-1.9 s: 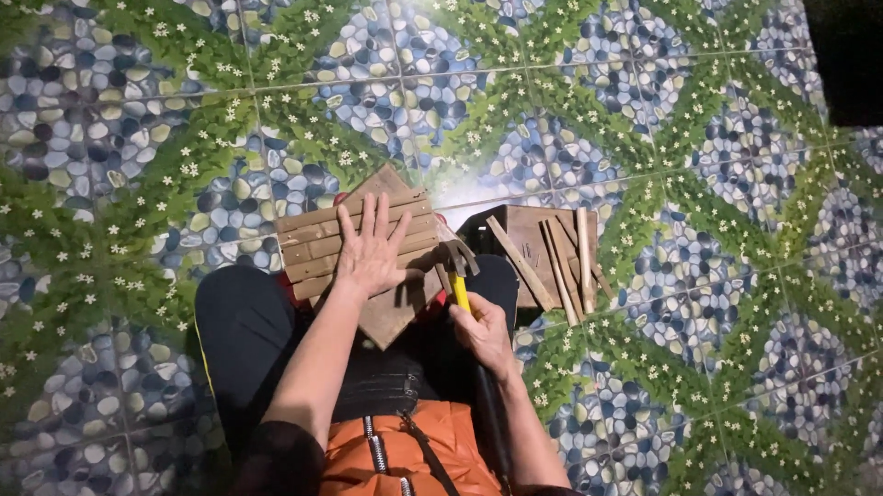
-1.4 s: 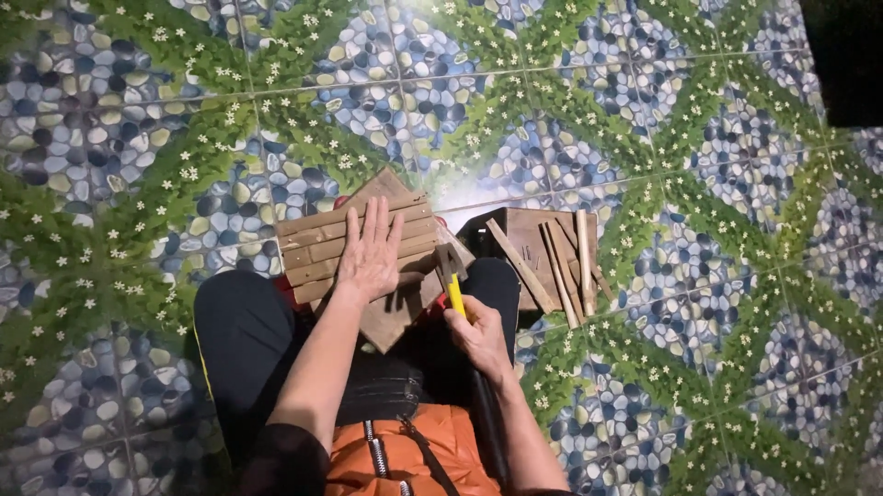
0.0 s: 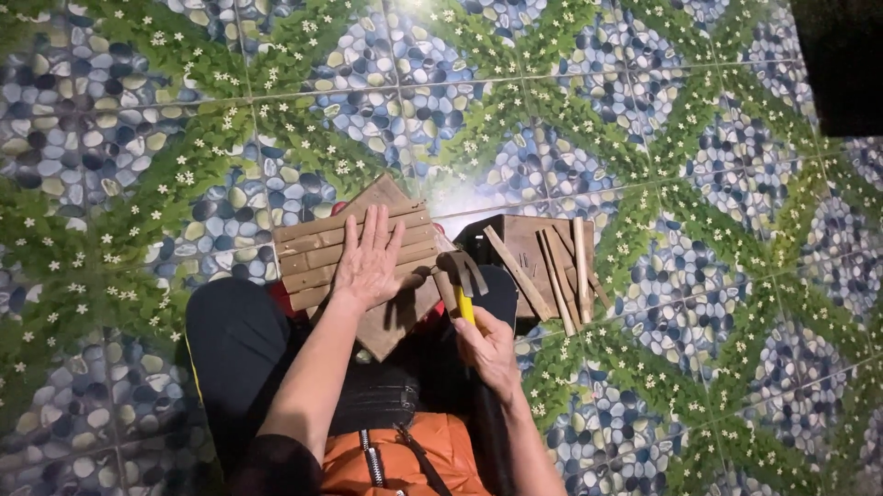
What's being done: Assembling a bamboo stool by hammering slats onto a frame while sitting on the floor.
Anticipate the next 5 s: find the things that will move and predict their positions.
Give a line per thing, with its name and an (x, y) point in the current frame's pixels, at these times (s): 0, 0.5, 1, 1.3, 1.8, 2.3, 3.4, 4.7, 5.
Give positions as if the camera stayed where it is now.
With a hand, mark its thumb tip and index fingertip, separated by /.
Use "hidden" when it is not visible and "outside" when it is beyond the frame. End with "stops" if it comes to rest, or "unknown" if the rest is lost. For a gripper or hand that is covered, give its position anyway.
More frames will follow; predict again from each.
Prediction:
claw hammer with yellow and black handle: (465, 306) (462, 305) (465, 303) (456, 299) (456, 300) (455, 299) (457, 303) (435, 306) (426, 315)
left hand: (415, 276)/(402, 222) (421, 270)/(399, 223) (418, 268)/(400, 228) (418, 265)/(400, 227) (417, 268)/(397, 222) (420, 265)/(395, 219) (417, 263)/(401, 220) (400, 251)/(405, 219) (413, 260)/(406, 217)
right hand: (457, 320)/(451, 322) (456, 318)/(450, 323) (456, 314)/(450, 320) (447, 311)/(445, 323) (447, 311)/(442, 321) (447, 311)/(444, 323) (446, 315)/(444, 322) (426, 319)/(434, 314) (420, 333)/(419, 327)

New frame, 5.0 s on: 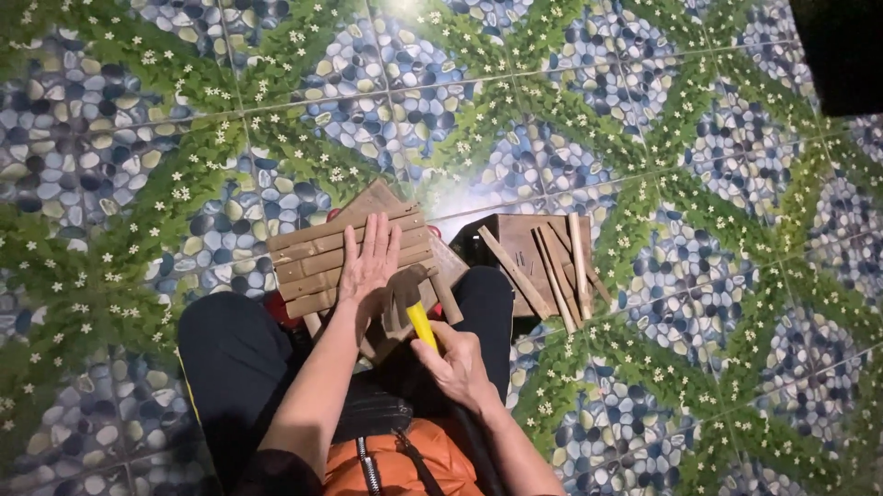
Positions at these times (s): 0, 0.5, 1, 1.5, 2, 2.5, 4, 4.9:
claw hammer with yellow and black handle: (421, 324) (458, 310) (463, 301) (461, 312) stops
right hand: (415, 342)/(415, 336) (453, 328)/(450, 344) (458, 314)/(452, 327) (453, 321)/(451, 322) (452, 320)/(449, 324) (450, 326)/(450, 322) (450, 329)/(453, 335) (448, 330)/(452, 337)

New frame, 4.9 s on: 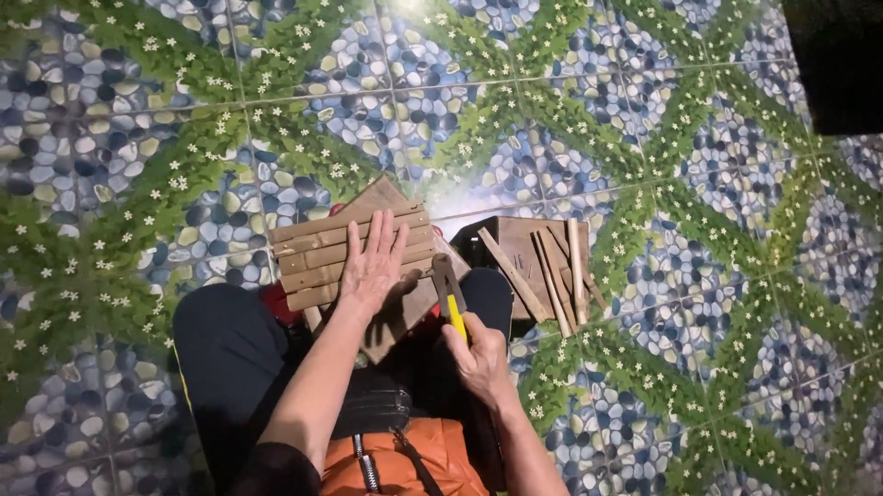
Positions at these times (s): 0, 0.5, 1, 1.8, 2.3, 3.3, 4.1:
claw hammer with yellow and black handle: (457, 317) (433, 326) (436, 328) (463, 307) (454, 307) (434, 315) (448, 312)
left hand: (418, 273)/(404, 227) (406, 268)/(408, 227) (398, 256)/(408, 226) (421, 273)/(409, 228) (415, 274)/(406, 229) (396, 251)/(410, 227) (413, 264)/(407, 228)
right hand: (447, 329)/(451, 337) (422, 339)/(428, 334) (427, 339)/(428, 339) (453, 317)/(450, 333) (446, 320)/(445, 329) (424, 329)/(429, 327) (440, 324)/(439, 324)

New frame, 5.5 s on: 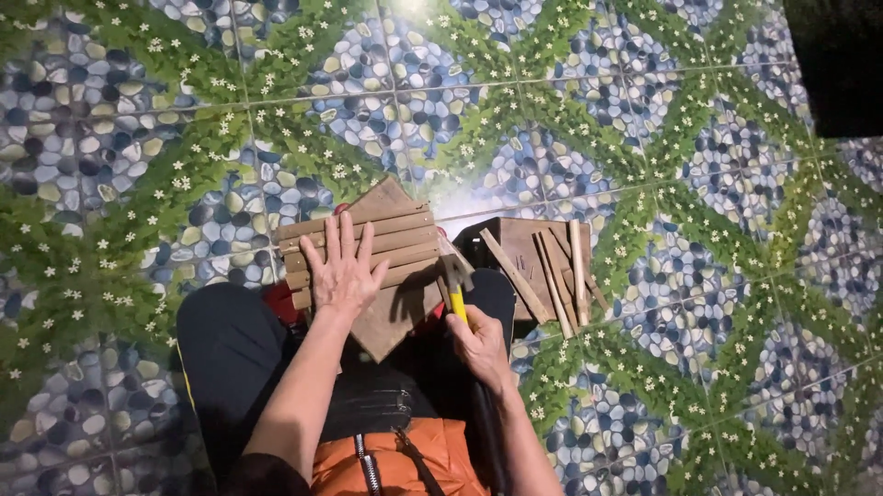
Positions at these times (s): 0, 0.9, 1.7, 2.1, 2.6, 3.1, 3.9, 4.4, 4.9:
claw hammer with yellow and black handle: (458, 306) (453, 310) (436, 322) (467, 321) (471, 318) (470, 313) (456, 306) stops
right hand: (450, 317)/(448, 326) (444, 326)/(444, 326) (426, 335)/(429, 331) (456, 330)/(453, 338) (460, 325)/(456, 330) (458, 322)/(456, 327) (448, 317)/(447, 324) stops

